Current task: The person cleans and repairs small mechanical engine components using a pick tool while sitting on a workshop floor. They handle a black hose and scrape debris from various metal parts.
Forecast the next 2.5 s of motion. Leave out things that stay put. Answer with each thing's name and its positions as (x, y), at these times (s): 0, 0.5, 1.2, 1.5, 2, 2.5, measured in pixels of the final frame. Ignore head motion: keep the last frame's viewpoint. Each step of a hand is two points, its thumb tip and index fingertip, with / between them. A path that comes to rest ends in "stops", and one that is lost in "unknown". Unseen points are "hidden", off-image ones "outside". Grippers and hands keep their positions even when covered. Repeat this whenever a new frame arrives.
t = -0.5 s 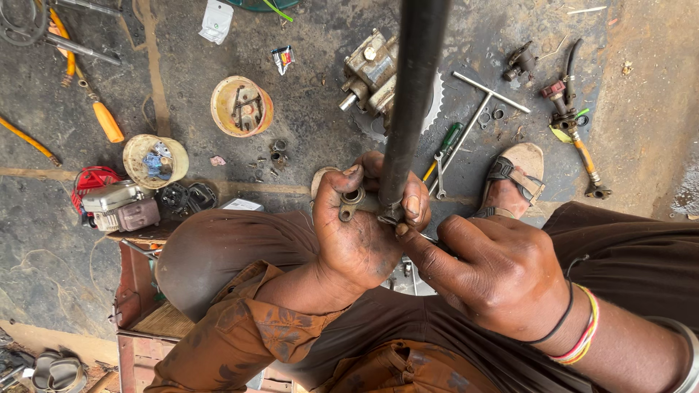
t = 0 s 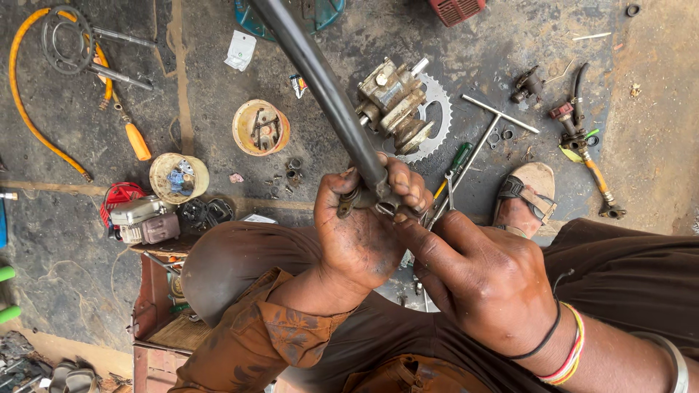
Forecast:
black hose with metal end fittings: (317, 79) (308, 68) (453, 91) (535, 106) (519, 138) (464, 89)
thin metal pick tool: (419, 222) (390, 196) (390, 217) (393, 215) (404, 200) (416, 185)
left hand: (347, 172)/(382, 165) (346, 166)/(379, 146) (355, 169)/(388, 173) (370, 172)/(399, 173) (398, 157)/(411, 157) (338, 127)/(349, 106)
right hand: (423, 264)/(401, 227) (418, 240)/(400, 202) (435, 253)/(406, 226) (445, 248)/(408, 223) (450, 243)/(427, 227) (448, 233)/(435, 208)

